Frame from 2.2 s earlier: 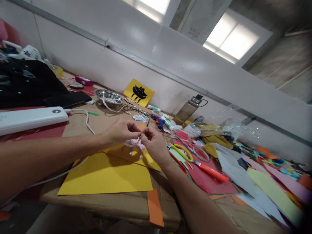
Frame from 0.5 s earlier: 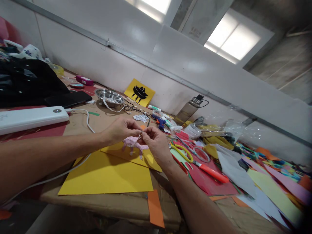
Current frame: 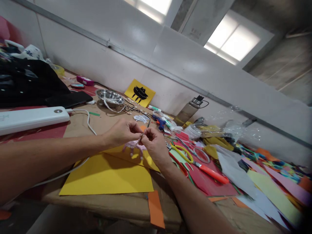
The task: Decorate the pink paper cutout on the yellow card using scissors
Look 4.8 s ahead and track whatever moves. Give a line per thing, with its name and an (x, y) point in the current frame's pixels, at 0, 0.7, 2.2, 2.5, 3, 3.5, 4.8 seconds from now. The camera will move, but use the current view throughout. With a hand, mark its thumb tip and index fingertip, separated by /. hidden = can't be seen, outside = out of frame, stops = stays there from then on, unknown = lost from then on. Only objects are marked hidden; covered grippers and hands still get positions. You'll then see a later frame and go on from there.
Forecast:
small white ribbon: (139, 138) (139, 137) (141, 134) stops
right hand: (142, 136)/(143, 137) (140, 135)/(143, 135) (139, 135)/(142, 135) (140, 130)/(142, 134) (139, 133)/(142, 134) (140, 129)/(142, 133) (140, 129)/(141, 132)

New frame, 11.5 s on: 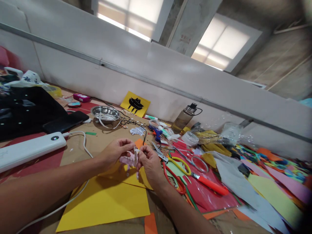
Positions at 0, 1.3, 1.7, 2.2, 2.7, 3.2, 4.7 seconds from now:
small white ribbon: (136, 155) (130, 158) (134, 160) (130, 155) (122, 143) (117, 149) (123, 155)
scissors with red and yellow handles: (171, 165) (171, 165) (171, 165) (171, 165) (172, 167) (175, 166) (139, 165)
left hand: (136, 145)/(134, 148) (138, 147)/(137, 146) (139, 152)/(136, 152) (134, 149)/(131, 150) (129, 138)/(127, 138) (125, 142)/(120, 144) (124, 152)/(125, 150)
right hand: (137, 150)/(139, 155) (135, 151)/(134, 150) (138, 149)/(139, 151) (161, 159)/(161, 157) (174, 174)/(171, 160) (176, 171)/(174, 154) (134, 169)/(134, 155)

